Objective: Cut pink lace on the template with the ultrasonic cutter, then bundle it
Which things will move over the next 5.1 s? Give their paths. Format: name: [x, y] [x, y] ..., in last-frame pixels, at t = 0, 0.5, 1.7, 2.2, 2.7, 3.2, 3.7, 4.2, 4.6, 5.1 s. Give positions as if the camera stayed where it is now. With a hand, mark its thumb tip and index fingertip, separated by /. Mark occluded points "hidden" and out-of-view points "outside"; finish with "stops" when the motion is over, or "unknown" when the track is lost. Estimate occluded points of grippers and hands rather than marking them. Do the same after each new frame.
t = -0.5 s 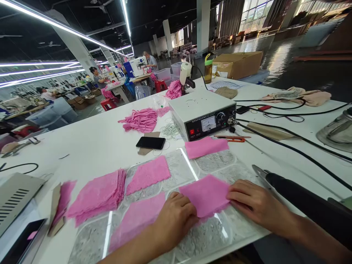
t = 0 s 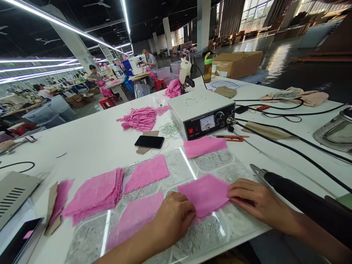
pink fabric piece: [136, 217] [136, 217] [136, 217] [139, 228] [139, 227] [141, 226] [137, 225] [144, 207] stops
left hand: [191, 212]/[196, 219] [207, 219]/[203, 208] [210, 200]/[204, 188] [145, 202]/[146, 200] [127, 228]/[133, 211] [123, 227]/[129, 212] [117, 235]/[124, 220] [143, 244]/[151, 229] [194, 222]/[201, 205] [200, 224]/[203, 203]
right hand: [231, 197]/[226, 199] [232, 197]/[228, 200] [213, 181]/[206, 185] [170, 218]/[173, 217] [171, 201]/[171, 204] [168, 198]/[167, 204] [167, 224]/[164, 229] [203, 215]/[196, 220] [252, 194]/[246, 192] [238, 187]/[234, 189]

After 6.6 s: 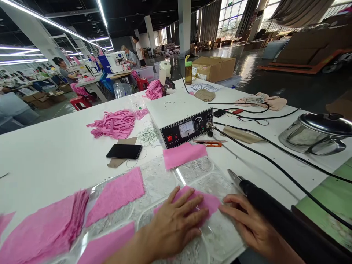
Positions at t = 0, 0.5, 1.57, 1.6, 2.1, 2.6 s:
black ultrasonic cutter: [281, 219] [281, 219] [281, 219] [281, 219] [303, 214] [295, 207]
left hand: [200, 230]/[208, 210] [197, 225]/[205, 205] stops
right hand: [235, 213]/[219, 208] [236, 212]/[219, 207] [239, 213]/[225, 209] [240, 214]/[227, 210] [266, 199]/[281, 185] [324, 194]/[303, 194]

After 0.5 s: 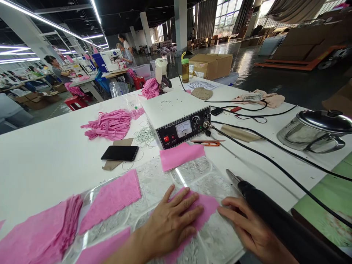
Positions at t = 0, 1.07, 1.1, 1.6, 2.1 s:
black ultrasonic cutter: [281, 221] [281, 221] [281, 221] [305, 218] [297, 211]
right hand: [235, 214]/[218, 210] [238, 216]/[223, 212] [239, 217]/[225, 213] [265, 201]/[281, 186] [326, 197]/[304, 197]

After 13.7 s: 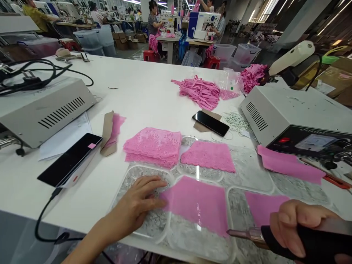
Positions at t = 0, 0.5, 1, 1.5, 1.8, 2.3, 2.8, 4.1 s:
black ultrasonic cutter: hidden hidden [208, 211] [197, 210] [197, 211] [197, 208] [196, 212] [240, 181]
left hand: [145, 198]/[166, 206] [146, 198]/[163, 205] [145, 197]/[162, 205] [143, 197]/[160, 211] [143, 197]/[159, 210] [143, 198]/[159, 211] [142, 200]/[160, 210] [151, 202]/[168, 202]

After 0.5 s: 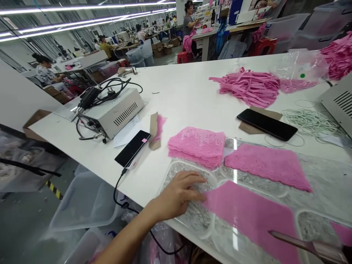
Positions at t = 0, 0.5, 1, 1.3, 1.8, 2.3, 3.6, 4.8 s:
black ultrasonic cutter: hidden [278, 221] [262, 216] [262, 217] [262, 214] [262, 218] [343, 198] [337, 191]
left hand: [189, 190]/[207, 201] [189, 189]/[206, 201] [187, 188]/[203, 206] [187, 188]/[202, 205] [187, 189]/[202, 205] [186, 191]/[203, 205] [196, 195]/[214, 200] [208, 202]/[214, 201]

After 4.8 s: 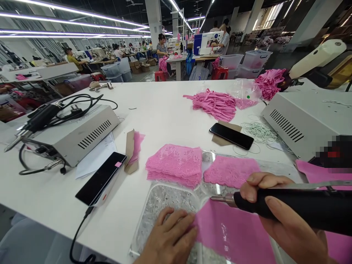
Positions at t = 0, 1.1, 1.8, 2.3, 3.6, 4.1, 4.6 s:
black ultrasonic cutter: [291, 206] [275, 218] [323, 210] outside outside outside outside
left hand: [193, 234]/[199, 230] [184, 244]/[195, 238] [183, 244]/[192, 238] [206, 238]/[211, 229] [204, 239]/[210, 234] [199, 237]/[206, 232] [193, 236]/[205, 232]
right hand: [262, 191]/[267, 191] [249, 205]/[251, 201] [277, 196]/[272, 192] [305, 198]/[300, 195] [345, 210]/[339, 207] [335, 203]/[331, 199] outside

